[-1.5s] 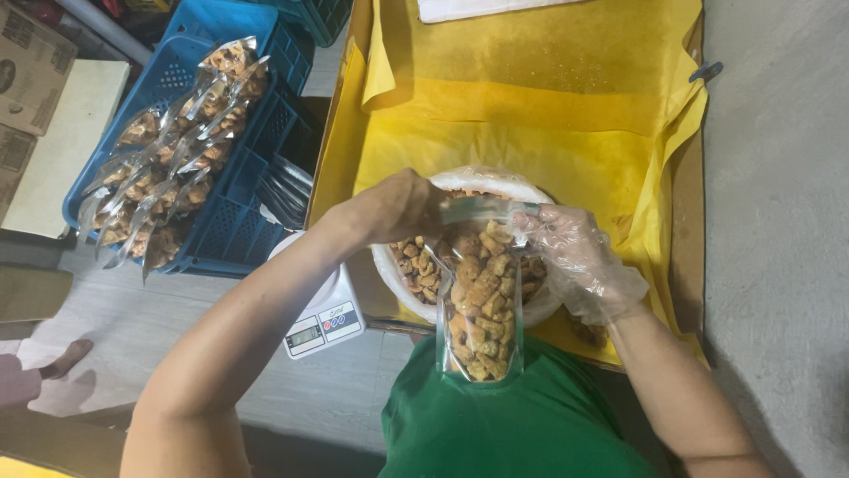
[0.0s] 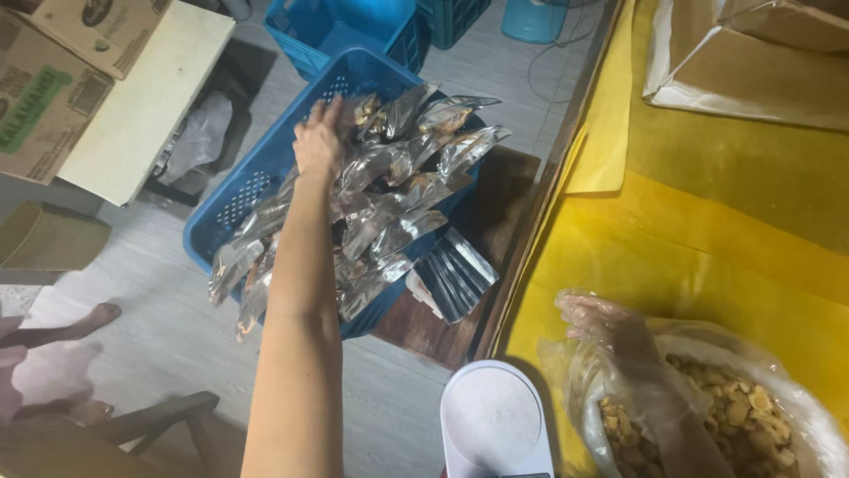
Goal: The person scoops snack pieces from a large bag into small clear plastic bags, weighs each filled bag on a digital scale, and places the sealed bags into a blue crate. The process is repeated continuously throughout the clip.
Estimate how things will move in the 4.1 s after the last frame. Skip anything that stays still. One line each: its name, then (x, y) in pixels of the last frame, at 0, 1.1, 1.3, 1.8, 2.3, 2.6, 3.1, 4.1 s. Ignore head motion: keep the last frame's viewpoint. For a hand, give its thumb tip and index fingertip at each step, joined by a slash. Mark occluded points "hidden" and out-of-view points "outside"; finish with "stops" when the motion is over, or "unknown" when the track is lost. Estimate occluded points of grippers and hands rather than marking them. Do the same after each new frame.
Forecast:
clear and silver snack pouch: hidden hidden (441, 281) (685, 390) (746, 334) (729, 338) (735, 358) (800, 407)
left hand: (340, 133)/(339, 98) (427, 270)/(425, 269) (426, 273)/(423, 275) (750, 443)/(740, 435) (773, 418)/(772, 406) (763, 408)/(772, 400) (723, 406)/(756, 356) (641, 345)/(649, 331)
right hand: (589, 332)/(561, 306) (712, 418)/(675, 382) (778, 436)/(762, 404) outside/(803, 422) (785, 429)/(771, 403) (756, 394)/(753, 371) (754, 381)/(754, 361) outside

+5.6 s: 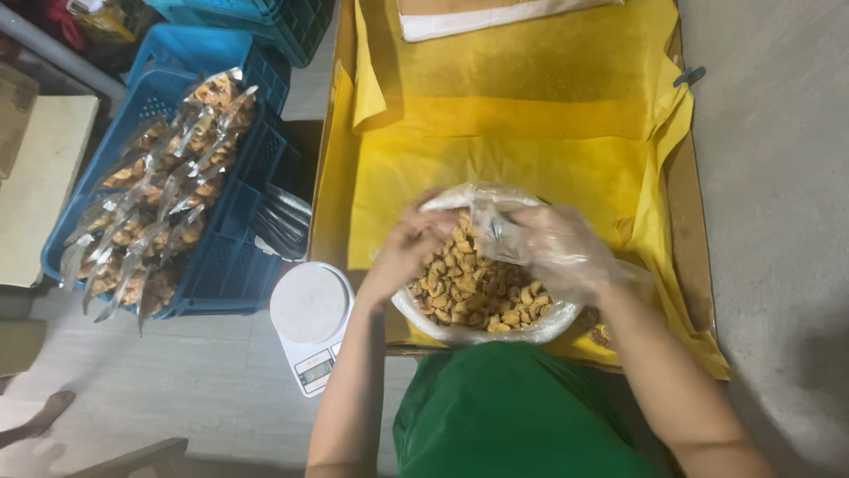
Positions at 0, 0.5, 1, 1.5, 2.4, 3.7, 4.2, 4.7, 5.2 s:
clear and silver snack pouch: (494, 231) (408, 203) (362, 228) (413, 235) (408, 242) (500, 244) (453, 247) (416, 249) (467, 175)
large plastic bag of snack pieces: (487, 268) (487, 268) (471, 260) (484, 257) stops
left hand: (441, 234)/(447, 218) (377, 221)/(401, 178) (337, 243)/(353, 195) (380, 251)/(405, 209) (381, 261)/(406, 217) (514, 259)/(491, 212) (437, 259)/(437, 222) (399, 264)/(397, 220) (460, 194)/(450, 149)
right hand: (516, 234)/(495, 220) (535, 242)/(585, 206) (551, 232)/(557, 223) (554, 225)/(585, 199) (479, 273)/(470, 248) (512, 215)/(527, 195) (515, 241)/(514, 223) (511, 299)/(495, 260) (517, 283)/(509, 259)

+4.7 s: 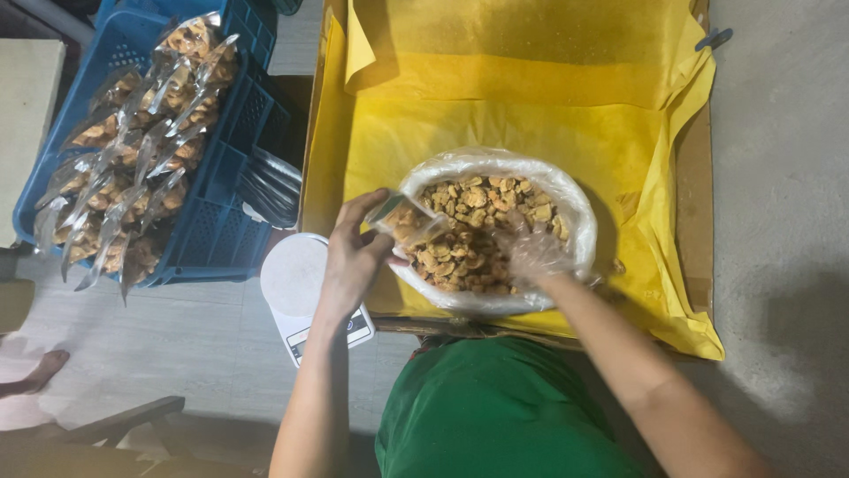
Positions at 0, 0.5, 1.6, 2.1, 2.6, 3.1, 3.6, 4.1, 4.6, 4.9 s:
clear and silver snack pouch: (407, 222) (463, 141) (506, 231) (390, 204) (375, 218) (392, 220) (500, 228) (520, 211) (513, 218) (468, 214)
handful of snack pieces: hidden hidden hidden hidden hidden (485, 233) (539, 193) (543, 204) hidden hidden
left hand: (389, 238)/(387, 190) (455, 162)/(444, 111) (496, 240)/(498, 193) (386, 231)/(382, 170) (359, 241)/(358, 189) (375, 246)/(376, 186) (497, 242)/(491, 194) (522, 235)/(502, 177) (494, 225)/(500, 192) (463, 223)/(472, 179)
right hand: (506, 272)/(491, 232) (513, 255)/(505, 231) (579, 157)/(582, 131) (442, 260)/(442, 205) (463, 261)/(464, 238) (470, 252)/(467, 236) (569, 184)/(554, 162) (567, 153)/(588, 130) (594, 140)/(582, 128) (513, 242)/(510, 227)

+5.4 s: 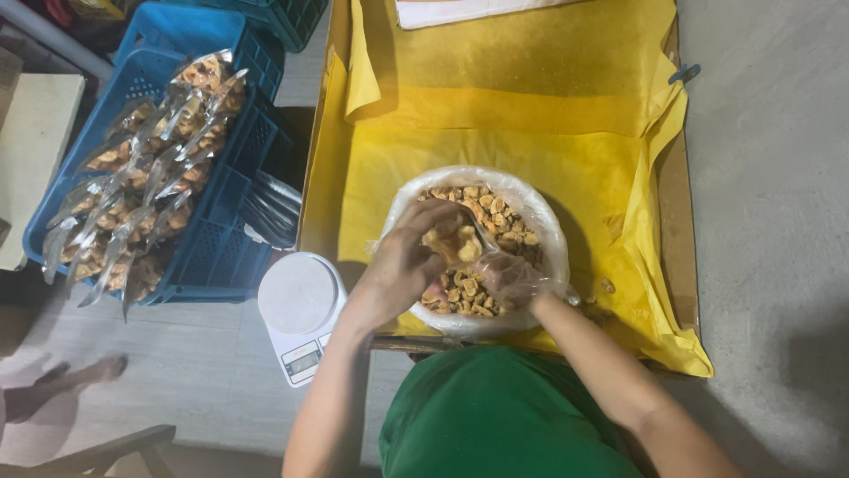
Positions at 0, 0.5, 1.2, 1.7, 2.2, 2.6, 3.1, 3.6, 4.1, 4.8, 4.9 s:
clear and silver snack pouch: (455, 242) (465, 234) (460, 245) (443, 246) (354, 272) (233, 306) (209, 314) (235, 309) (302, 255) (456, 318) (457, 321)
left hand: (442, 257)/(459, 208) (466, 247)/(475, 212) (438, 249)/(448, 211) (425, 253)/(437, 216) (317, 292)/(329, 252) (187, 324)/(186, 286) (142, 308)/(129, 299) (226, 345)/(203, 299) (247, 235)/(246, 231) (432, 230)/(428, 238) (446, 243)/(441, 240)
right hand: (482, 285)/(475, 272) (503, 242)/(484, 219) (542, 234)/(531, 214) (527, 250)/(518, 233) (485, 261)/(479, 249) (457, 271)/(452, 260) (459, 274)/(457, 261) (464, 269)/(461, 257) (446, 247)/(437, 232) (505, 251)/(462, 226) (499, 247)/(464, 227)

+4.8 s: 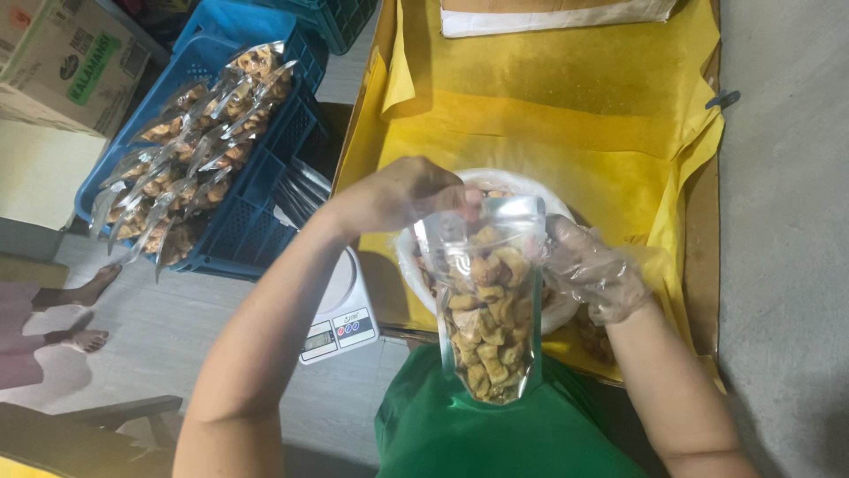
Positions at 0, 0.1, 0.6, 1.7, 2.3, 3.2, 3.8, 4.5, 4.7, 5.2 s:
clear and silver snack pouch: (487, 303) (488, 306) (491, 305) (492, 304) (475, 314) (401, 310) outside (206, 45) stops
left hand: (474, 214)/(468, 223) (487, 227)/(481, 226) (521, 241)/(516, 234) (476, 243)/(478, 239) (492, 231)/(487, 225) (356, 255)/(376, 224) (92, 10)/outside (244, 105)/(243, 100) (294, 193)/(285, 200) (287, 211)/(287, 216)
right hand: (545, 241)/(503, 215) (538, 238)/(505, 217) (527, 239)/(504, 215) (504, 239)/(501, 227) (499, 231)/(483, 218) (392, 230)/(392, 236) (261, 98)/(261, 88) (313, 135)/(316, 135) (345, 158)/(351, 158) (411, 190)/(408, 182)

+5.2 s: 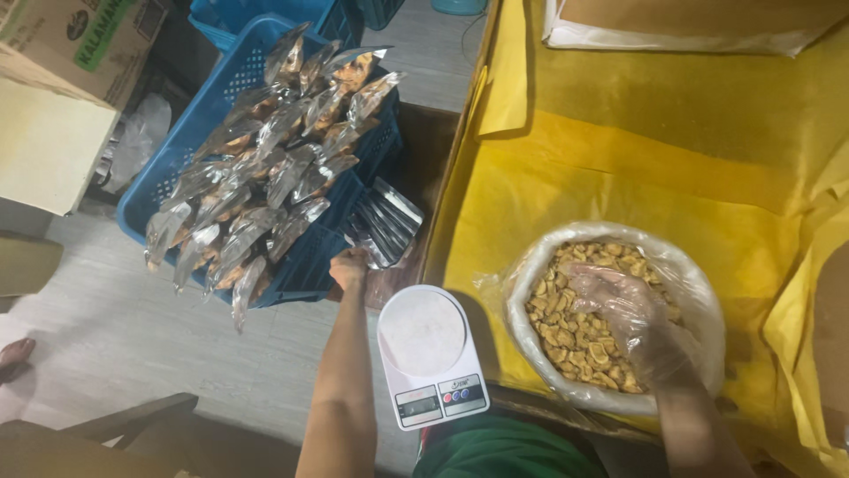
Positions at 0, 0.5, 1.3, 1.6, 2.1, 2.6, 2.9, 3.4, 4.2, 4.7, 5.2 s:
clear and silver snack pouch: (371, 248) (505, 244) (668, 367) (647, 255) (629, 277) (622, 242) (625, 254) (657, 253) (675, 302) stops
left hand: (364, 244)/(362, 248) (545, 284)/(544, 275) (683, 342)/(668, 337) (586, 298)/(594, 260) (654, 316)/(640, 315) (640, 307)/(640, 298) (631, 314)/(651, 290) (629, 314)/(627, 263) (554, 271)/(560, 253) (553, 280)/(563, 254) (567, 284)/(564, 247)
right hand: (593, 293)/(575, 273) (691, 275)/(651, 257) (632, 259)/(701, 208) (736, 282)/(727, 241) (711, 330)/(693, 292) (642, 298)/(636, 303) (661, 297)/(646, 299) (667, 299)/(664, 276) (797, 342)/(774, 321) (794, 357)/(781, 330) (747, 365)/(756, 322)

